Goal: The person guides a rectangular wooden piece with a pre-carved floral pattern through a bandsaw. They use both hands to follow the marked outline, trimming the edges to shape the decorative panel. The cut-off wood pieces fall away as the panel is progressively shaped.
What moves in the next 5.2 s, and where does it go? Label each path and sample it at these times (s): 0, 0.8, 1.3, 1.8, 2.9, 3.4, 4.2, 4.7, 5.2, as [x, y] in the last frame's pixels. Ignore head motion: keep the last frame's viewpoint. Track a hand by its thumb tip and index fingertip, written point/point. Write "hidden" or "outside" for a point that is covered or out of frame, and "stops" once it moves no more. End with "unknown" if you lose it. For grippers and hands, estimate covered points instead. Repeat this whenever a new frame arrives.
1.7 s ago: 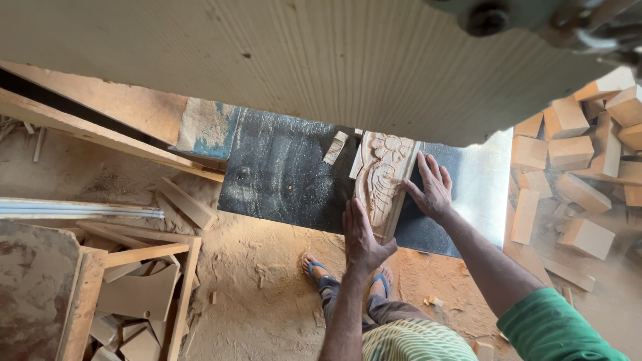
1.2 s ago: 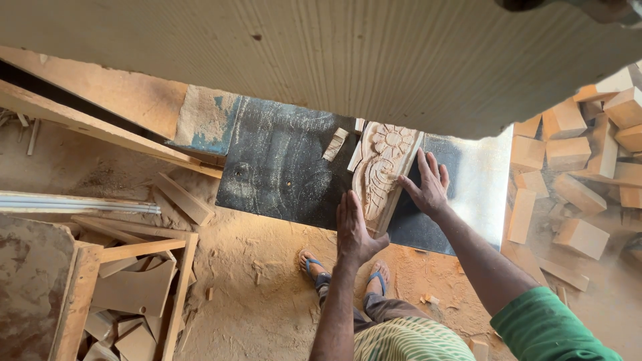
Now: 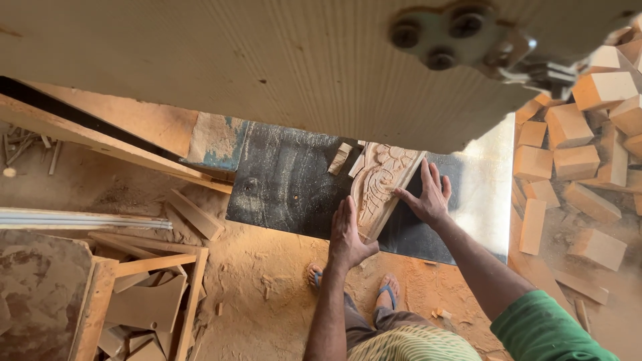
wooden panel with floral carving: [387, 170] [385, 174] [385, 174] [379, 179] [386, 168] [401, 162] [444, 151] [429, 152] [408, 151]
left hand: [373, 244]/[345, 197] [369, 238]/[342, 200] [364, 235]/[340, 195] [362, 233]/[337, 194] [365, 230]/[339, 190] [394, 256]/[361, 220] [408, 245]/[377, 218] [388, 246]/[357, 222] [377, 218]/[345, 193]
right hand: [393, 191]/[426, 159] [390, 190]/[428, 158] [389, 190]/[429, 158] [387, 190]/[423, 157] [386, 185]/[427, 149] [411, 190]/[436, 153] [441, 184]/[473, 151] [406, 205]/[437, 172] [391, 184]/[413, 151]

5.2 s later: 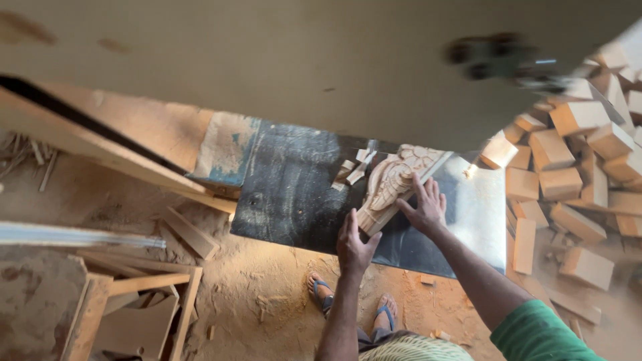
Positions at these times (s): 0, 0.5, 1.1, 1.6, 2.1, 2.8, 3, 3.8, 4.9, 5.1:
wooden panel with floral carving: [409, 168] [411, 161] [406, 160] [405, 162] [400, 168] [399, 172] [398, 172] [387, 176] stops
left hand: [381, 232]/[349, 208] [379, 222]/[347, 199] [378, 216]/[348, 194] [375, 218]/[345, 195] [376, 215]/[345, 191] [373, 217]/[345, 194] [373, 217]/[345, 192] [377, 212]/[347, 190] [381, 208]/[350, 188] [382, 208]/[350, 188]
right hand: [393, 199]/[414, 168] [390, 191]/[412, 161] [389, 187]/[412, 157] [389, 189]/[413, 159] [388, 186]/[414, 157] [389, 189]/[415, 160] [388, 187]/[414, 159] [388, 182]/[414, 156] [392, 178]/[410, 158] [391, 178]/[409, 157]

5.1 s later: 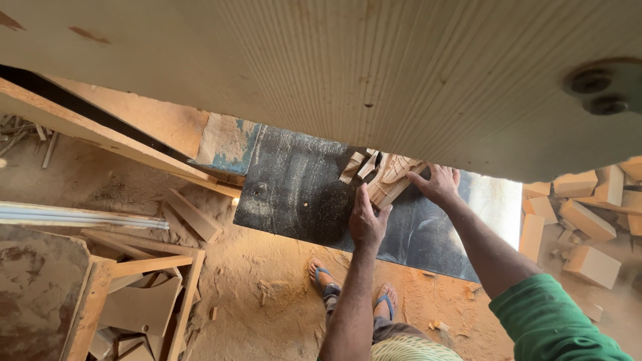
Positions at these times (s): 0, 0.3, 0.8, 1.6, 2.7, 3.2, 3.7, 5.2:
wooden panel with floral carving: [395, 173] [397, 170] [398, 170] [397, 173] [398, 165] [403, 165] [410, 160] [410, 166]
right hand: [403, 173]/[423, 152] [403, 172]/[425, 148] [403, 175]/[425, 147] [404, 178]/[426, 151] [405, 169]/[430, 138] [404, 172]/[431, 141] [402, 177]/[430, 146] [400, 182]/[430, 152]

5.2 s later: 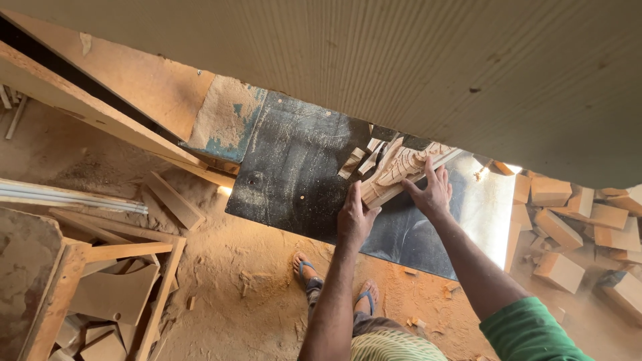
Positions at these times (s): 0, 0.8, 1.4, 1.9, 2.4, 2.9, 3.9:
wooden panel with floral carving: [411, 166] [404, 167] [408, 168] [417, 169] [417, 165] [422, 218] [396, 300]
left hand: [380, 207]/[354, 178] [386, 200]/[359, 171] [382, 205]/[356, 176] [376, 215]/[351, 185] [392, 220]/[367, 191] [394, 309]/[375, 293] [328, 314]/[332, 287]
right hand: [399, 181]/[430, 154] [402, 174]/[432, 149] [401, 178]/[431, 150] [398, 190]/[430, 164] [407, 186]/[432, 152] [419, 280]/[433, 243] [470, 293]/[470, 265]

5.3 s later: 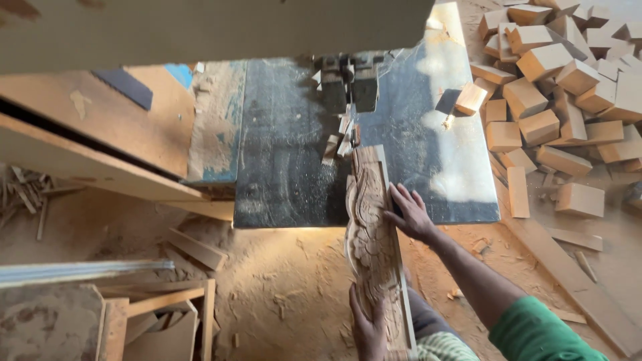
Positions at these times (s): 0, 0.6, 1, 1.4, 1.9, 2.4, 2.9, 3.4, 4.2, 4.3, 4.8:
wooden panel with floral carving: [374, 241] [371, 240] [371, 239] [368, 239] [368, 238] [368, 233] [369, 229] [370, 225] [376, 218] stops
left hand: [380, 298]/[352, 283] [375, 291]/[349, 277] [373, 290]/[347, 276] [369, 289]/[342, 276] [369, 288]/[342, 275] [371, 284]/[343, 271] [372, 278]/[343, 266] [376, 274]/[347, 263] [385, 268]/[356, 258] stops
right hand: [385, 213]/[392, 183] [383, 209]/[390, 180] [382, 208]/[390, 180] [381, 210]/[388, 182] [380, 208]/[388, 181] [380, 203]/[387, 178] [380, 203]/[387, 177] [381, 202]/[388, 176] [383, 196]/[392, 172] stops

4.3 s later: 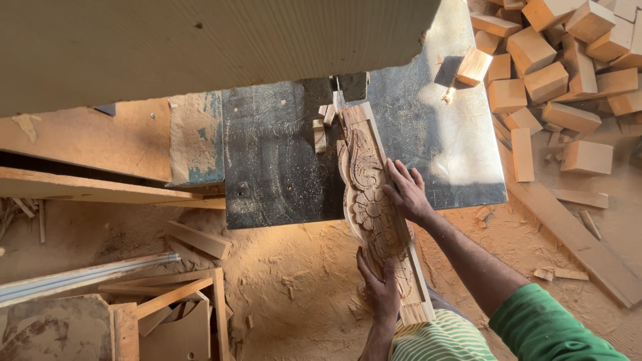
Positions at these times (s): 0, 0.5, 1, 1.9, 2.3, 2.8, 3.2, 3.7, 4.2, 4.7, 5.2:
wooden panel with floral carving: [375, 209] [377, 208] [372, 207] [381, 202] [388, 198] [389, 197] [373, 212] [365, 215] [365, 212] [370, 208] [370, 208]
left hand: [389, 261]/[358, 250] [391, 260]/[359, 251] [383, 261]/[355, 251] [397, 253]/[365, 243] [408, 248]/[374, 236] [410, 245]/[375, 233] [381, 264]/[355, 254] [367, 269]/[342, 258] [367, 266]/[342, 253] [379, 262]/[352, 250] [379, 261]/[352, 250]
right hand: [382, 184]/[389, 157] [382, 183]/[389, 154] [381, 184]/[386, 156] [386, 176]/[389, 150] [392, 169]/[392, 145] [391, 165]/[392, 141] [382, 188]/[387, 159] [379, 194]/[383, 164] [379, 190]/[382, 160] [383, 183]/[386, 155] [382, 184]/[385, 156]

